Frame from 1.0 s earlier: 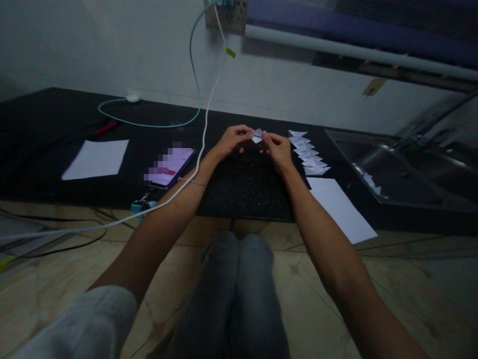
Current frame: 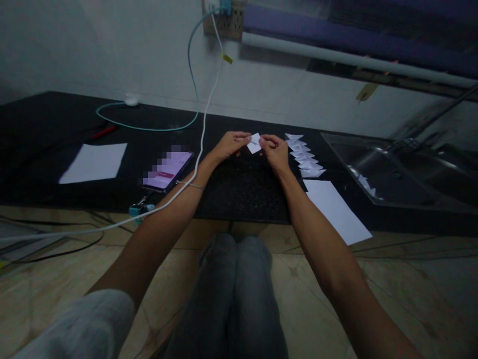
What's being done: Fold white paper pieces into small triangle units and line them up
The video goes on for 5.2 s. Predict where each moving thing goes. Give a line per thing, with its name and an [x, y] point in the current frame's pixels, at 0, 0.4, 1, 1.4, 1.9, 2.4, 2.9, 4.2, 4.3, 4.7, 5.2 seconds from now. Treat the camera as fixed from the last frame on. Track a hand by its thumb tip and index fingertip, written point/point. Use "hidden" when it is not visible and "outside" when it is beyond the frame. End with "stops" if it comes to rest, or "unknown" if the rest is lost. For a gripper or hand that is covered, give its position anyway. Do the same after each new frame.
left hand: [254, 139]/[254, 142] [256, 139]/[250, 148] [256, 137]/[250, 150] [255, 144]/[245, 153] [257, 137]/[247, 154] [252, 138]/[255, 136] [248, 140]/[252, 136] [248, 126]/[254, 142] [255, 137]/[255, 154] [259, 146]/[249, 157] [259, 146]/[252, 158]

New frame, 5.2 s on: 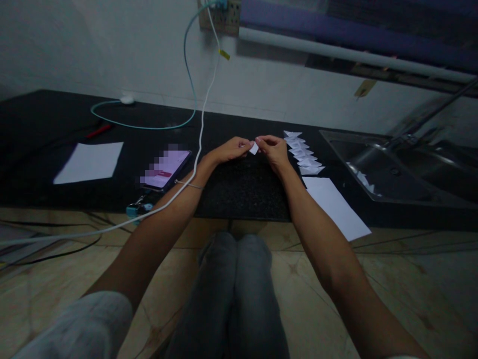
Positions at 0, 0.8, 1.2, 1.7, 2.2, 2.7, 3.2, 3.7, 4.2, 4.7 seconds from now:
small folded white paper: [254, 149] [254, 149] [253, 149] [255, 145] [260, 139] [250, 147] [253, 141] stops
left hand: [258, 143]/[251, 156] [258, 143]/[246, 157] [257, 146]/[246, 158] [257, 146]/[247, 162] [259, 143]/[262, 148] [255, 140]/[253, 144] [258, 143]/[256, 143] unknown

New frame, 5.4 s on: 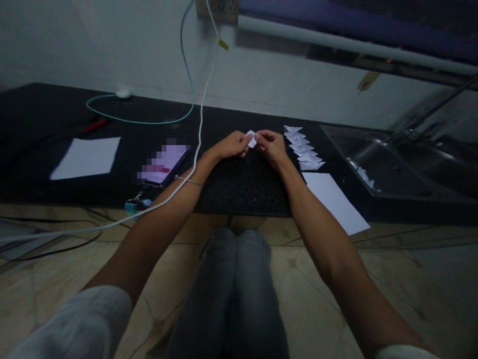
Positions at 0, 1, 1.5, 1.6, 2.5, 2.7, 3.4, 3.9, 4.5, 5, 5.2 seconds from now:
left hand: [258, 133]/[247, 152] [252, 126]/[247, 138] [254, 131]/[248, 140] [254, 130]/[248, 138] [258, 131]/[252, 142] [255, 127]/[253, 131] [255, 131]/[258, 137] [255, 130]/[248, 144] [252, 122]/[252, 147] [252, 124]/[250, 145] [253, 132]/[250, 142]
right hand: [254, 134]/[255, 138] [260, 128]/[259, 140] [253, 133]/[252, 138] [254, 131]/[252, 136] [258, 129]/[258, 131] [256, 129]/[258, 132] [262, 125]/[265, 133] [257, 130]/[259, 134] [258, 130]/[261, 140] [256, 133]/[257, 141] [252, 136]/[253, 130]

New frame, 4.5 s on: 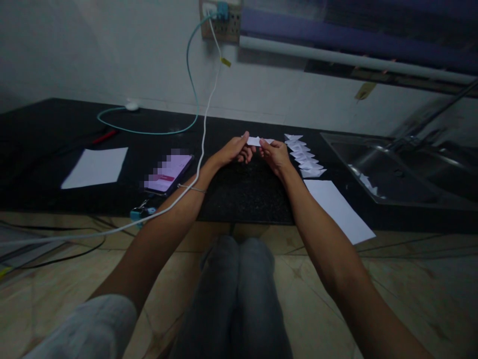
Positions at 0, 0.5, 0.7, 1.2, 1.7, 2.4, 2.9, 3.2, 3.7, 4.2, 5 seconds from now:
small folded white paper: [256, 142] [256, 145] [257, 142] [256, 146] [257, 150] [274, 135] stops
left hand: [254, 132]/[254, 155] [254, 134]/[252, 153] [254, 141]/[251, 150] [253, 145]/[250, 155] [249, 136]/[252, 151] [252, 148]/[252, 157] [252, 149]/[252, 158] [253, 151]/[252, 159] [253, 152]/[253, 160] stops
right hand: [259, 139]/[262, 148] [257, 142]/[258, 149] [253, 145]/[254, 139] [254, 150]/[252, 142] [260, 152]/[257, 150] [277, 138]/[278, 136] [300, 159]/[304, 156] [324, 219]/[330, 212] [337, 213]/[336, 214] [333, 212]/[343, 216] [342, 205]/[360, 216]

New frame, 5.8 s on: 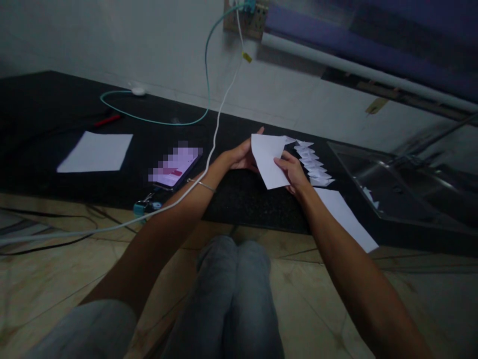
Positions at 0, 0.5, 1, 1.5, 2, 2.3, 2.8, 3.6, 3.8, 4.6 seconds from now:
white paper sheet: [270, 160] [269, 164] [268, 147] [268, 152] [268, 152] [268, 153] [268, 152] [279, 147] [279, 146] [271, 153]
left hand: [275, 140]/[277, 158] [271, 156]/[270, 162] [269, 143]/[265, 144] [270, 150]/[269, 150] [267, 152]/[265, 154] [269, 154]/[266, 153] [267, 153]/[265, 153] [270, 151]/[262, 163] [268, 149]/[259, 163] [268, 140]/[258, 160]
right hand: [273, 160]/[272, 155] [275, 148]/[274, 143] [274, 147]/[274, 156] [272, 148]/[270, 152] [273, 146]/[273, 156] [274, 146]/[272, 154] [273, 146]/[271, 154] [278, 144]/[279, 154] [278, 144]/[280, 156] [271, 151]/[273, 158]

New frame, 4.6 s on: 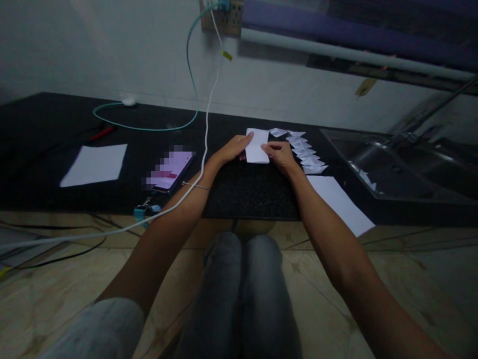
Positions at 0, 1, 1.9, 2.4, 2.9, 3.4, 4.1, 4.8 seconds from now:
white paper sheet: [257, 146] [258, 146] [254, 147] [256, 145] [257, 150] [258, 158] [261, 149] [257, 155]
left hand: [256, 133]/[250, 154] [248, 146]/[253, 144] [256, 146]/[251, 152] [259, 145]/[250, 160] [261, 151]/[251, 162] [262, 152]/[253, 164] [260, 149]/[247, 160] [259, 145]/[248, 158]

